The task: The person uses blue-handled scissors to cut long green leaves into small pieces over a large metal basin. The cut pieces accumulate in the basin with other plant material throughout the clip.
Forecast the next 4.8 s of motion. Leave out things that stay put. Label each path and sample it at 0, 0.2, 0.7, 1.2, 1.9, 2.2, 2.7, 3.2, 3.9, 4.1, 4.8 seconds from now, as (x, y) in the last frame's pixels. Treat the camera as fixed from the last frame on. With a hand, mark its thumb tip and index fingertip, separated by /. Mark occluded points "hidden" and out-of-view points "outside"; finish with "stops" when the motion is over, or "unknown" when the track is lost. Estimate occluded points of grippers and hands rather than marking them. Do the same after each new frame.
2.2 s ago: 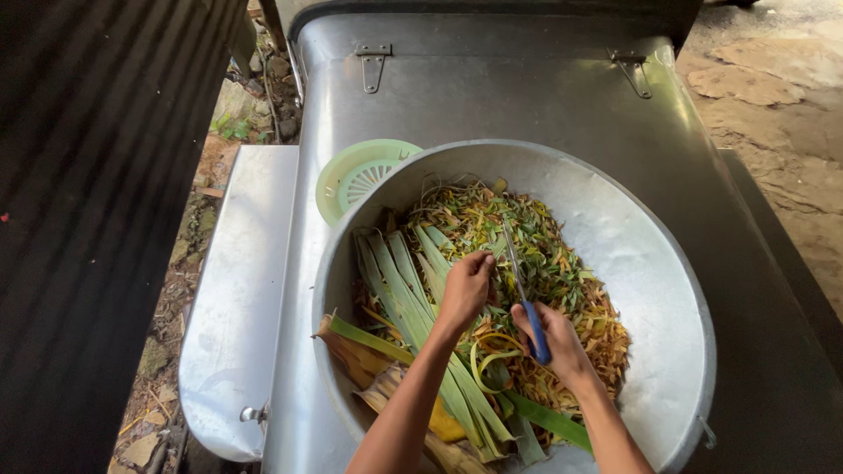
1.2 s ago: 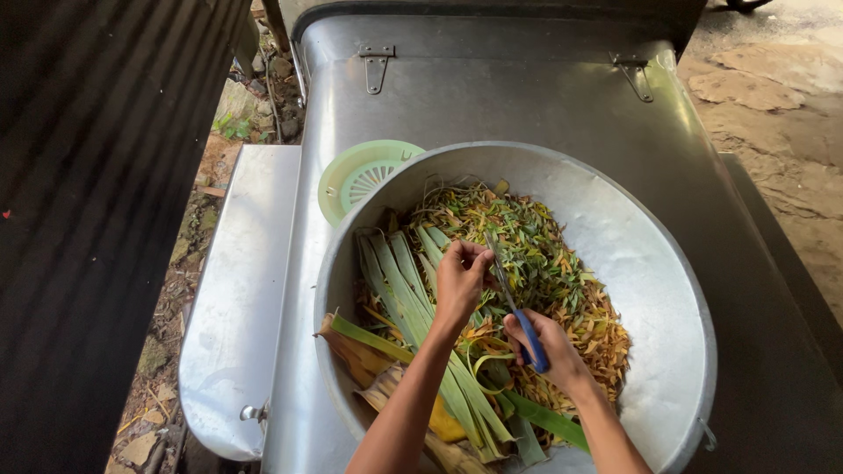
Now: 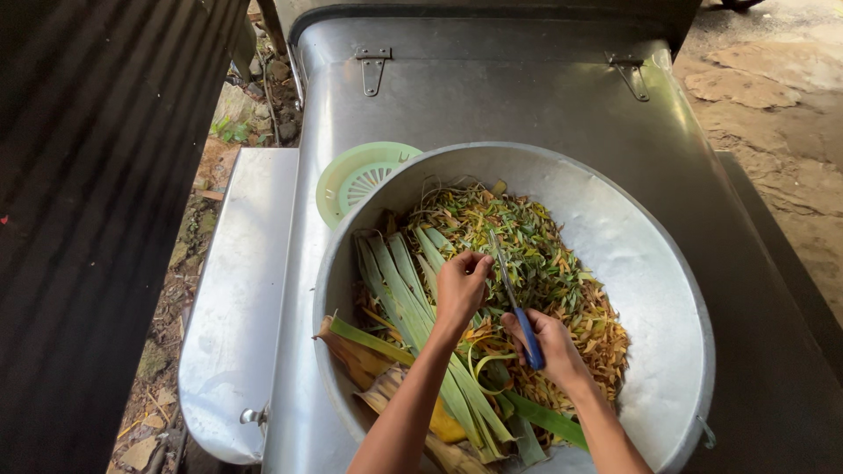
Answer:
left hand: (487, 256)/(492, 266) (486, 252)/(487, 253) (482, 249)/(486, 261) (479, 247)/(478, 255) (490, 254)/(491, 268) (490, 252)/(492, 268) (499, 260)/(500, 271) (501, 261)/(502, 271) (490, 253)/(493, 264) stops
right hand: (508, 317)/(516, 340) (505, 317)/(514, 339) (508, 318)/(510, 337) (507, 318)/(507, 340) (518, 309)/(515, 334) (509, 313)/(512, 336) (522, 307)/(518, 328) (519, 305)/(514, 324) (509, 314)/(508, 334) stops

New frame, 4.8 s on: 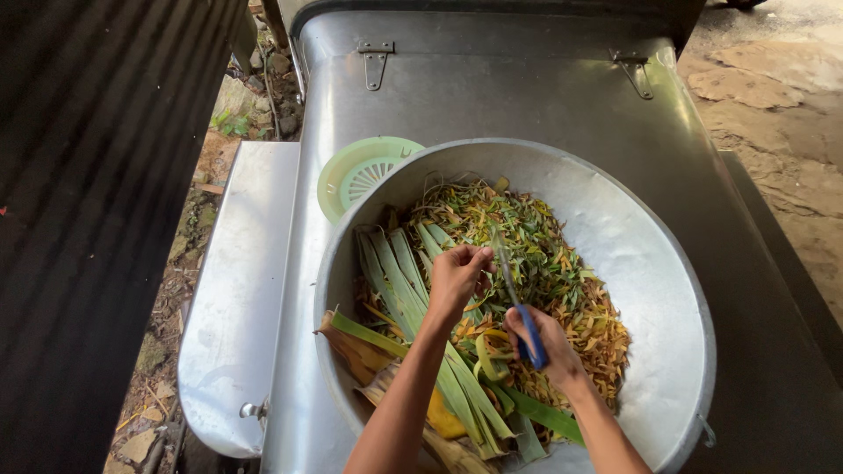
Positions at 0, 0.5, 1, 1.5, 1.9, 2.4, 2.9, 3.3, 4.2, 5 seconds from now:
blue-handled scissors: (516, 299) (508, 301) (514, 300) (520, 297) (539, 288) (551, 290) (528, 297) (505, 314) (510, 310) (518, 305)
long green leaf: (431, 245) (431, 245) (431, 245) (440, 260) (461, 236) (545, 253) (479, 224) (451, 197) (475, 210) (504, 222)
left hand: (487, 249)/(492, 258) (479, 243)/(481, 256) (471, 239)/(474, 254) (458, 274)/(441, 269) (447, 197)/(446, 202) (530, 206)/(515, 191) (470, 231)/(470, 191) (451, 207)/(433, 162) (473, 240)/(468, 183) (496, 268)/(493, 203)
right hand: (513, 313)/(506, 331) (510, 322)/(500, 326) (508, 317)/(511, 330) (521, 310)/(502, 323) (532, 305)/(517, 315) (521, 312)/(531, 307) (528, 312)/(507, 333) (502, 333)/(500, 345) (511, 325)/(506, 338) (513, 318)/(508, 336)

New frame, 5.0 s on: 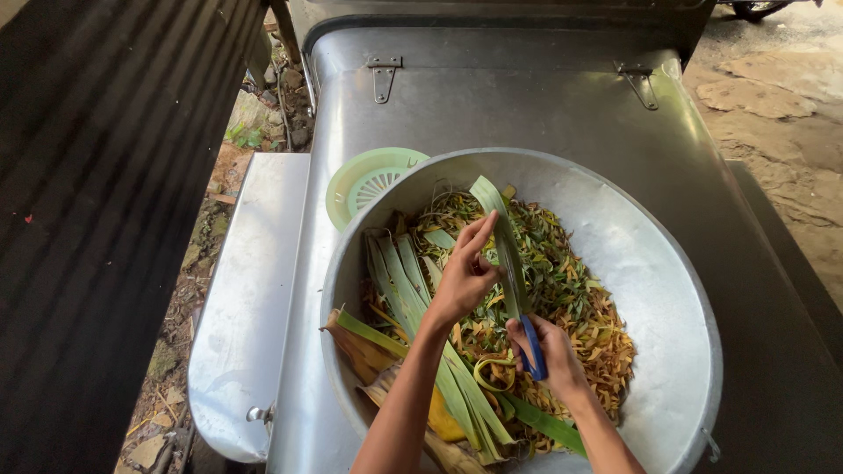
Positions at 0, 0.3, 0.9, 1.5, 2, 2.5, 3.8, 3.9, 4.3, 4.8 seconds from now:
blue-handled scissors: (522, 311) (523, 307) (535, 307) (530, 310) (529, 310) (531, 309) (528, 310) (528, 310) (531, 307) (540, 304)
long green leaf: (502, 228) (507, 233) (518, 248) (507, 223) (510, 232) (519, 253) (511, 261) (512, 261) (520, 278) (531, 295)
left hand: (499, 274)/(496, 210) (499, 286)/(500, 216) (511, 294)/(509, 227) (501, 244)/(497, 193) (507, 276)/(506, 214) (510, 306)/(517, 241) (497, 265)/(503, 211) (496, 264)/(501, 211) (506, 284)/(515, 236) (519, 305)/(531, 255)
right hand: (517, 324)/(512, 342) (523, 322)/(517, 340) (528, 322)/(522, 337) (524, 326)/(521, 341) (520, 325)/(516, 336) (523, 321)/(517, 334) (523, 325)/(520, 342) (523, 327)/(518, 341) (523, 322)/(524, 341) (536, 317)/(521, 325)

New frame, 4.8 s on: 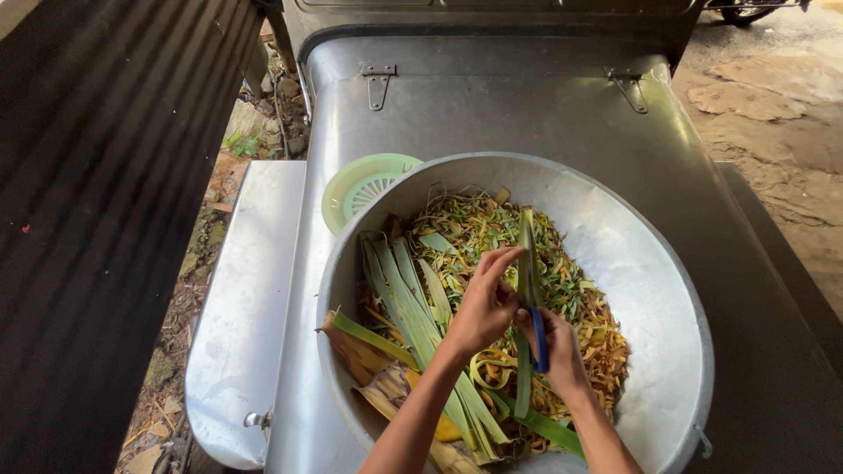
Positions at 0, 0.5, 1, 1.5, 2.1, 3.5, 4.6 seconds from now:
blue-handled scissors: (535, 303) (533, 296) (579, 246) (572, 242) (541, 278) (521, 298) (518, 296)
long green leaf: (526, 292) (516, 294) (505, 309) (520, 298) (484, 297) (482, 303) (483, 308)
left hand: (514, 303)/(525, 253) (519, 269)/(500, 230) (506, 249)/(511, 252) (508, 231)/(519, 234) (488, 240)/(503, 251) (487, 256)/(495, 283) (490, 264)/(501, 278)
right hand: (531, 315)/(517, 324) (529, 315)/(521, 330) (555, 266)/(576, 275) (550, 274)/(559, 273) (534, 292)/(535, 313) (522, 314)/(518, 330) (515, 309)/(518, 332)

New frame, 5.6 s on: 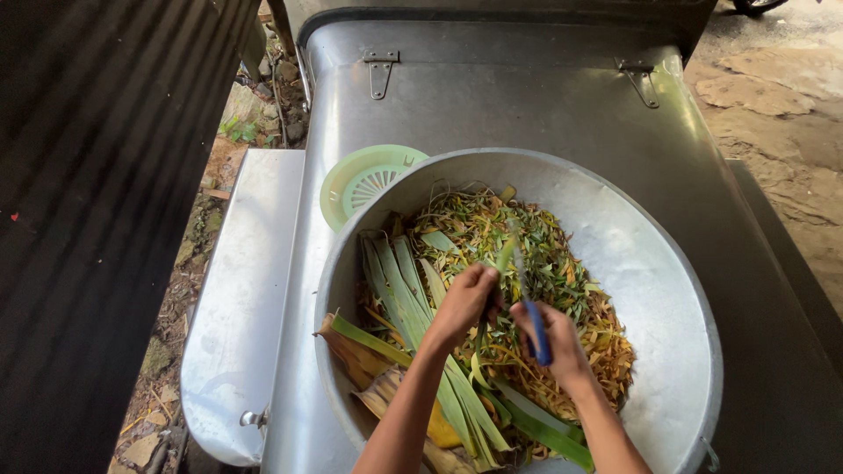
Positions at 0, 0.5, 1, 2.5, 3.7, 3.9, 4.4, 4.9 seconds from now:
blue-handled scissors: (526, 294) (537, 288) (533, 292) (515, 305) (512, 297) (506, 303) (502, 307) (513, 299)
long green leaf: (487, 309) (499, 286) (498, 287) (481, 282) (484, 276) (483, 276) (475, 269) (490, 271)
left hand: (492, 269)/(498, 284) (503, 271)/(508, 287) (501, 272)/(508, 286) (483, 260)/(489, 274) (485, 263)/(490, 274) (481, 261)/(484, 273) (471, 258)/(472, 263) (488, 269)/(495, 286)
right hand: (524, 310)/(521, 330) (533, 302)/(524, 323) (522, 305)/(522, 328) (508, 316)/(505, 332) (506, 308)/(503, 330) (500, 313)/(503, 336) (499, 324)/(496, 333) (507, 312)/(503, 330)

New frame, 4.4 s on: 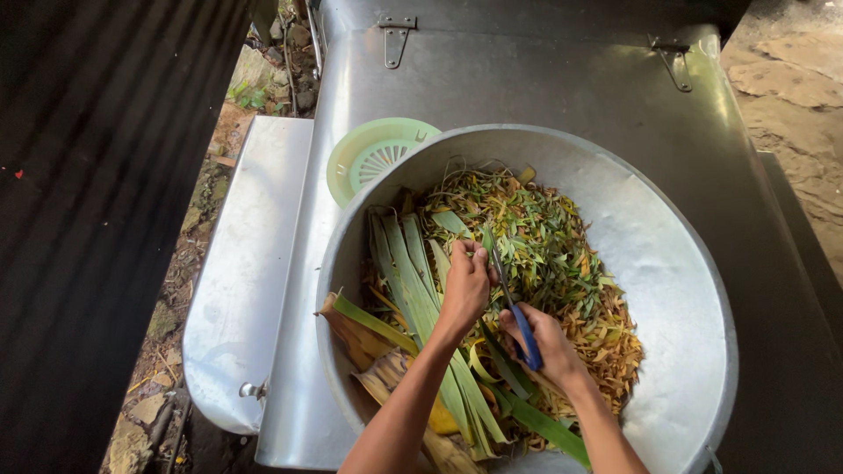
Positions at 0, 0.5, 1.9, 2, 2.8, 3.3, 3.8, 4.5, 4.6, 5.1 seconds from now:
blue-handled scissors: (510, 300) (521, 292) (516, 298) (526, 291) (521, 294) stops
long green leaf: (483, 259) (499, 262) (491, 255) (500, 260) (499, 253) (498, 249) (493, 248) (495, 247) (490, 243) (487, 244)
left hand: (480, 247)/(481, 253) (497, 260)/(503, 277) (484, 253)/(488, 264) (495, 259)/(498, 274) (496, 257)/(497, 269) (494, 252)/(495, 267) (485, 248)/(485, 255) (490, 252)/(492, 263) (485, 250)/(488, 256) (480, 246)/(481, 249)
right hand: (505, 317)/(501, 326) (514, 305)/(509, 323) (510, 311)/(512, 333) (518, 301)/(516, 322) (514, 308)/(511, 326) (514, 303)/(519, 331) (512, 304)/(517, 331) (512, 307)/(522, 332) (512, 305)/(521, 331) (511, 307)/(512, 331)

